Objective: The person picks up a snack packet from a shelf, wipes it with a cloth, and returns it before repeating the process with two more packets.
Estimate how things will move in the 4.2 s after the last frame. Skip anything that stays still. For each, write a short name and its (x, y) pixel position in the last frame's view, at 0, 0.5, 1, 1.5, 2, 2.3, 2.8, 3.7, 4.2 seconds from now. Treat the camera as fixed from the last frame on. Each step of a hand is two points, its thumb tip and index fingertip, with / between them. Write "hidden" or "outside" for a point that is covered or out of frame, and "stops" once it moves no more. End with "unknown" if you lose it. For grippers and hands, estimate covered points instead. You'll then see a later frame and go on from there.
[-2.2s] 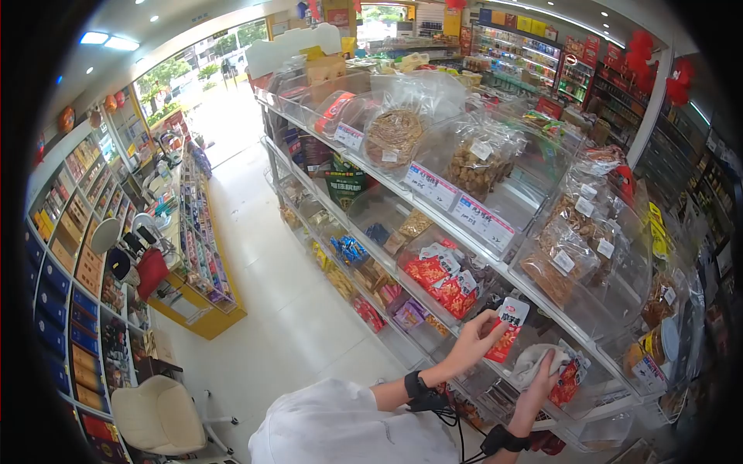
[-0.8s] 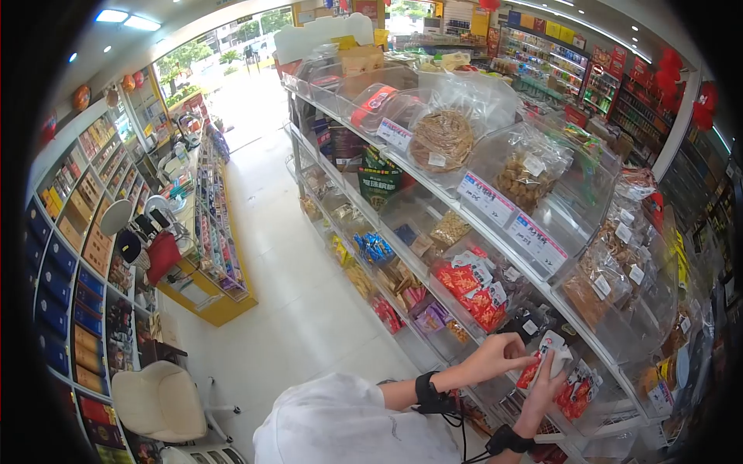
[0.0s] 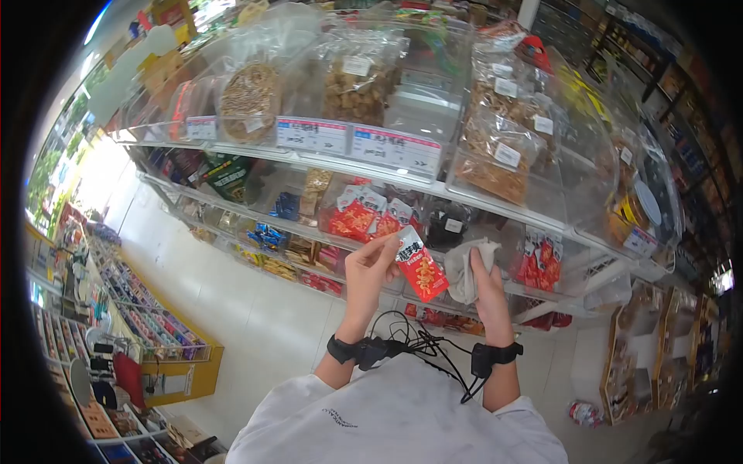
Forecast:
white cloth: (466, 269) (498, 300) (549, 318) (586, 348) (595, 338) (581, 320) (580, 310) (592, 303) (585, 301)
red and white snack packet: (420, 266) (364, 209) hidden hidden hidden hidden hidden hidden hidden
red and white snack packet: hidden hidden hidden (542, 257) (553, 255) (596, 303) (570, 303) (564, 318) (568, 319)
left hand: (397, 244)/(402, 237) (366, 206)/(367, 204) (496, 241)/(496, 244) (553, 258)/(543, 250) (551, 251)/(547, 248) (579, 313)/(577, 309) (561, 321)/(558, 315) (553, 331)/(558, 320) (566, 329)/(564, 322)
right hand: (471, 253)/(465, 250) (493, 298)/(489, 290) (559, 310)/(551, 300) (596, 344)/(592, 334) (605, 342)/(597, 330) (590, 316)/(580, 305) (588, 296)/(577, 290) (587, 303)/(584, 295) (584, 299)/(577, 297)

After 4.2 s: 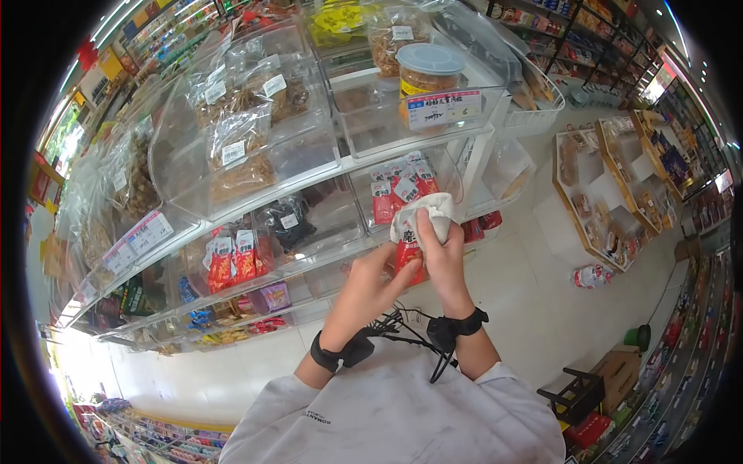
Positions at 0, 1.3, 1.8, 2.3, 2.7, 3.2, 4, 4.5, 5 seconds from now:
white cloth: (426, 217) (416, 226) (403, 214) (360, 242) (335, 249) (342, 238) (371, 256) (367, 266) (367, 268)
red and white snack packet: (409, 252) (390, 219) (335, 233) (324, 247) (302, 253) (328, 263) (329, 249) (322, 255) (317, 252)
left hand: (412, 263)/(406, 258) (374, 237)/(376, 228) (314, 221)/(347, 222) (315, 244)/(327, 244) (292, 251)/(302, 250) (318, 258)/(326, 259) (315, 237)/(321, 255) (305, 240)/(314, 256) (296, 244)/(308, 257)
right hand: (417, 217)/(415, 218) (401, 243)/(402, 235) (389, 229)/(388, 221) (344, 249)/(349, 247) (321, 249)/(321, 246) (326, 242)/(332, 242) (359, 242)/(355, 237) (356, 252)/(350, 244) (359, 255)/(352, 245)

